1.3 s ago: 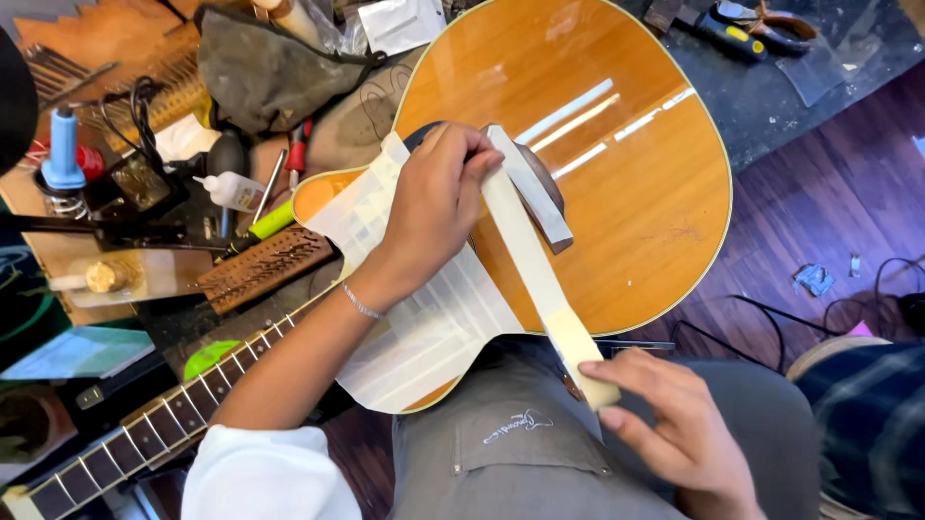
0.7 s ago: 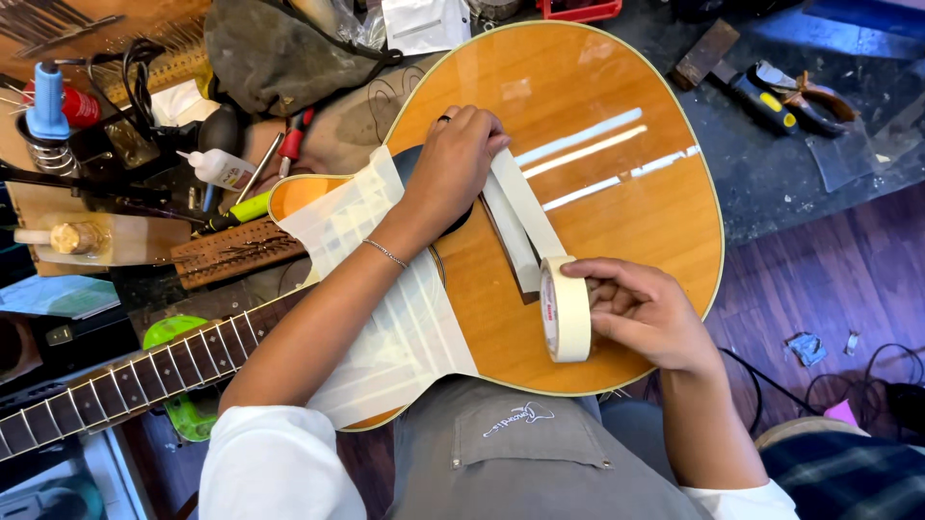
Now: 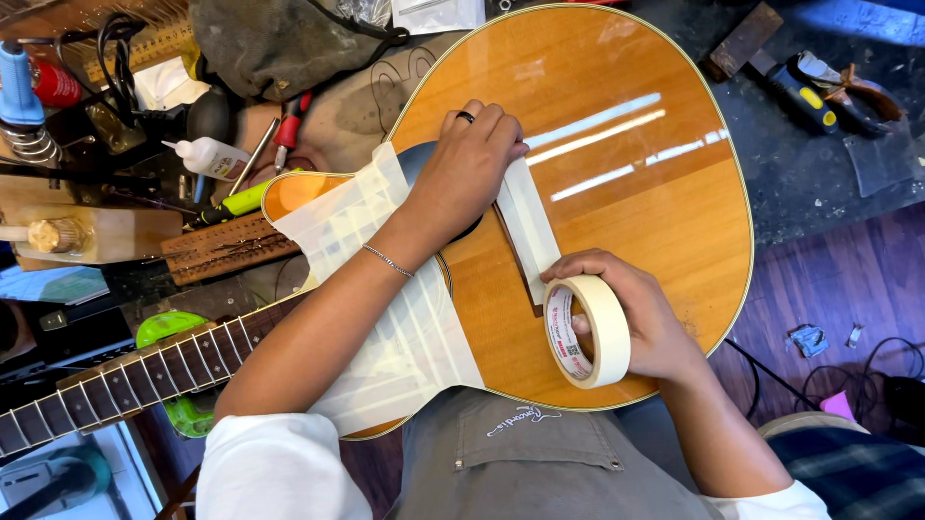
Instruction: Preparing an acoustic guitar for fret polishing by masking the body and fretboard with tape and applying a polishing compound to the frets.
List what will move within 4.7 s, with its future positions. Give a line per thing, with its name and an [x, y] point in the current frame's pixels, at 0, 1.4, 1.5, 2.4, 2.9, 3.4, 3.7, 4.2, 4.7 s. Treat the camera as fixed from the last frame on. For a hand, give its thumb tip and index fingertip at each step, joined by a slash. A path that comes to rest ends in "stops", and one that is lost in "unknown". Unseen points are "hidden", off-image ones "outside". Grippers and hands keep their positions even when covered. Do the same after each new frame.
roll of masking tape: [585, 331] [605, 326] [620, 339] [671, 357] [617, 332] [641, 316] [647, 305] stops
strip of masking tape: [522, 243] [522, 243] [522, 243] [522, 243] [522, 243] [519, 244] [527, 285] [537, 339] [499, 371]
strip of masking tape: [532, 214] [533, 221] [537, 264] [569, 293] [560, 286] [563, 292] [563, 266] stops
left hand: [528, 147]/[512, 147] [527, 143]/[512, 145] [522, 137]/[507, 141] [490, 165]/[487, 165] [493, 175]/[481, 165] [498, 168]/[487, 176] [509, 224]/[503, 242] [522, 389]/[517, 392] [451, 361]/[456, 353]
right hand: [566, 323]/[560, 281] [595, 299]/[585, 266] [603, 308]/[585, 276] [667, 319]/[656, 299] [567, 302]/[571, 258] [681, 293]/[663, 253] [708, 285]/[685, 262] [551, 374]/[546, 304] [527, 374]/[517, 361]

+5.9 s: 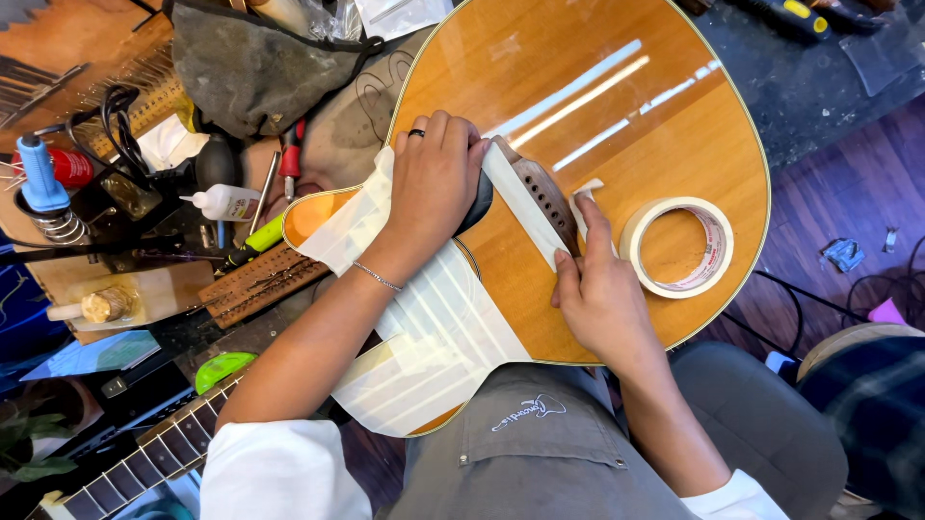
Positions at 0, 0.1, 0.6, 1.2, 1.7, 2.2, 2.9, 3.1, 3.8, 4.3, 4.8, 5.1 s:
roll of masking tape: [678, 247] [678, 247] [678, 247] [678, 247] [678, 247] [678, 247] [678, 247] [672, 247] [723, 264] [619, 293] stops
strip of masking tape: [585, 195] [585, 195] [585, 195] [585, 195] [585, 195] [585, 195] [585, 195] [585, 195] [593, 188] [541, 197] stops
left hand: [486, 142]/[469, 144] [487, 143]/[470, 145] [523, 168]/[486, 129] [550, 206]/[520, 114] [486, 134]/[462, 77] [470, 160]/[469, 89] [466, 157]/[470, 90] [478, 168]/[469, 89] [545, 123]/[535, 135] [498, 126]/[487, 138] [503, 131]/[497, 134] [501, 132]/[496, 134]
right hand: [566, 257]/[576, 204] [566, 256]/[583, 198] [555, 290]/[554, 252] [525, 285]/[543, 242] [529, 278]/[550, 235] [636, 297]/[653, 260] [713, 278]/[756, 245] [708, 266]/[716, 258] [734, 290]/[817, 265] [639, 319]/[625, 277] [630, 318]/[604, 280] [632, 314]/[603, 277]

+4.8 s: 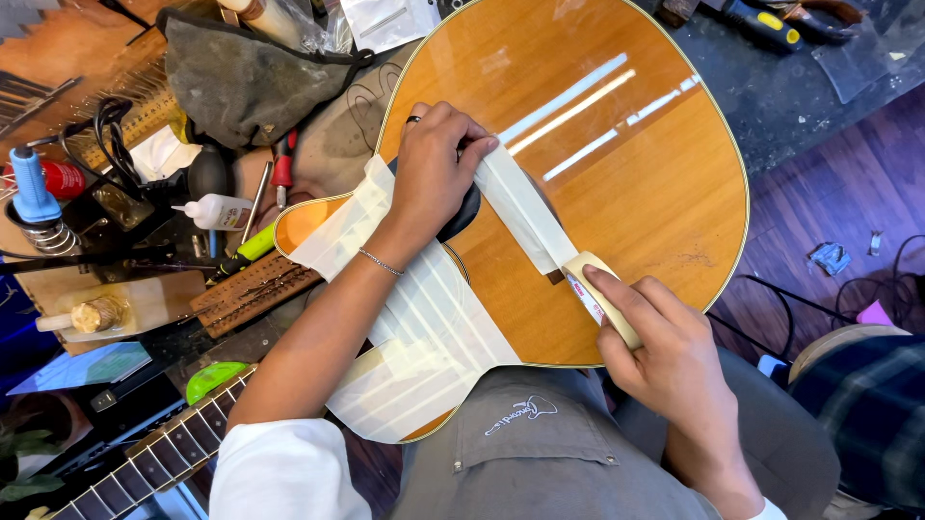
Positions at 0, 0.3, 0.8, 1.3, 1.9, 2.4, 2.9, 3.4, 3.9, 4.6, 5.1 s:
strip of masking tape: [529, 202] [529, 203] [532, 203] [535, 203] [535, 201] [532, 200] [531, 201] [539, 212] [542, 214] [518, 187] [517, 186]
left hand: [492, 138]/[485, 141] [489, 139]/[485, 141] [489, 135]/[482, 142] [489, 132]/[476, 144] [492, 134]/[480, 143] [492, 134]/[481, 144] [494, 133]/[479, 140] [511, 156]/[503, 161] [534, 202]/[510, 152] [572, 295]/[578, 250] [557, 271]/[552, 214]
right hand: [618, 317]/[592, 281] [620, 314]/[591, 278] [637, 315]/[607, 282] [648, 326]/[615, 285] [638, 318]/[603, 271] [624, 317]/[593, 268] [614, 305]/[588, 258] [617, 311]/[590, 259] [616, 314]/[591, 265] [592, 298]/[579, 268] [592, 306]/[579, 266]

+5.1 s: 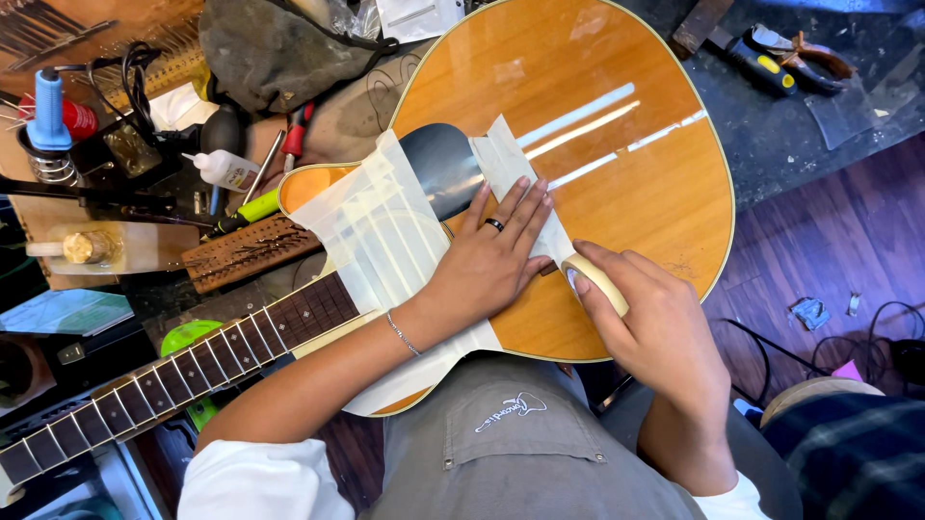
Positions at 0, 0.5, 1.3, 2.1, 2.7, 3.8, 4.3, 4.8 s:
roll of masking tape: [594, 285] [609, 289] [602, 297] [602, 297] [602, 297] [611, 300] stops
small cutting blade: hidden hidden hidden [438, 386] [702, 224] [552, 258] stops
left hand: [548, 258]/[550, 202] [559, 305]/[561, 249] [292, 417]/[265, 410] [440, 402]/[423, 397] [562, 305]/[543, 264] [636, 350]/[615, 348] [645, 351]/[619, 348] [643, 355]/[624, 346]
right hand: [579, 282]/[571, 245] [606, 291]/[609, 230] [635, 260]/[615, 207] [705, 267]/[700, 211] [709, 231]/[712, 215] [571, 255]/[552, 251] [565, 252]/[546, 257] [572, 251]/[551, 251]

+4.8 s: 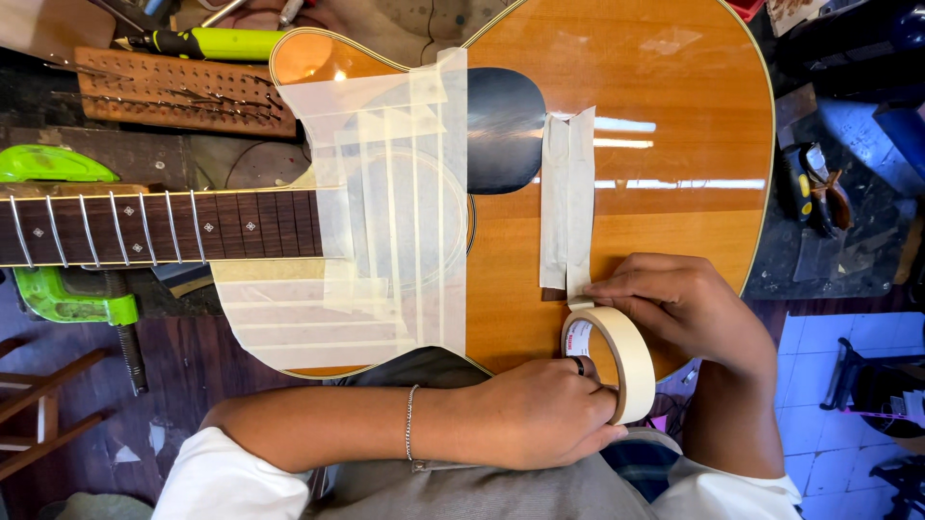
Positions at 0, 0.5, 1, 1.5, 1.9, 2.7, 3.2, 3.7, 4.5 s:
roll of masking tape: [608, 363] [609, 363] [612, 365] [609, 366] [609, 367] [610, 372] [611, 388] [649, 464] [642, 491]
small cutting blade: [581, 299] [584, 297] [588, 298] [585, 300] [591, 303] [594, 304] [617, 310] [697, 382] hidden
left hand: [623, 436]/[600, 413] [624, 435]/[591, 411] [626, 436]/[595, 412] [628, 438]/[592, 416] [626, 438]/[593, 417] [627, 445]/[595, 422] [628, 465]/[596, 433] outside/[607, 500] [561, 325]/[601, 263]
right hand: [609, 304]/[584, 292] [607, 302]/[583, 291] [616, 306]/[594, 294] [610, 306]/[588, 296] [618, 310]/[597, 299] [617, 313]/[602, 300] [633, 317]/[619, 300] [693, 396]/[717, 372] [699, 426]/[719, 425]

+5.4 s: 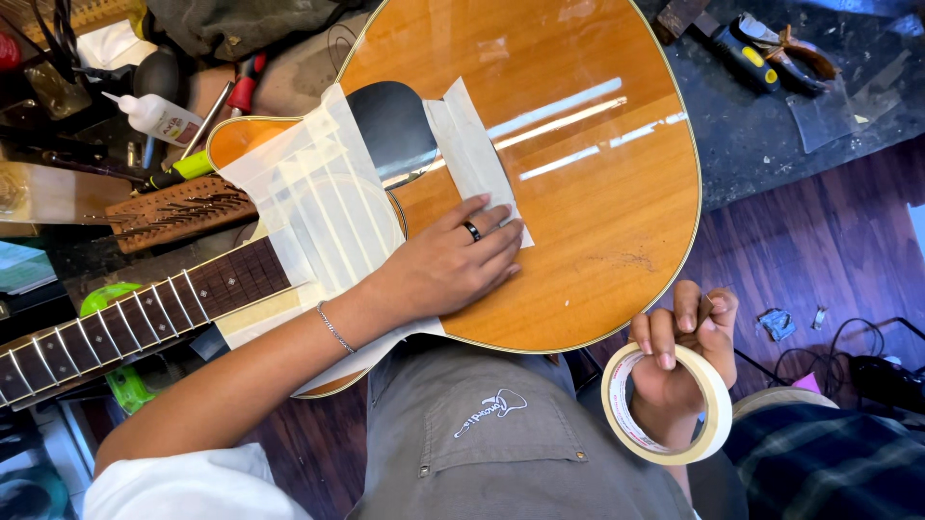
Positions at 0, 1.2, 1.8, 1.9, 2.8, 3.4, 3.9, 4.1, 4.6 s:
roll of masking tape: [666, 403] [665, 395] [680, 403] [679, 402] [678, 418] [671, 424] [669, 416] [670, 412] [686, 423]
left hand: [522, 263]/[515, 237] [555, 377]/[587, 333] [486, 205]/[491, 163] [485, 195]/[488, 156] [452, 121]/[452, 92] [451, 112]/[446, 77] [506, 237]/[504, 190] [509, 243]/[507, 213] [510, 242]/[502, 198]
right hand: [701, 323]/[714, 311] [696, 313]/[707, 304] [717, 323]/[732, 318] [717, 323]/[732, 318] [714, 340]/[732, 335] [707, 345]/[725, 341] [703, 337]/[721, 333] [702, 333]/[718, 328] [725, 347]/[741, 343]

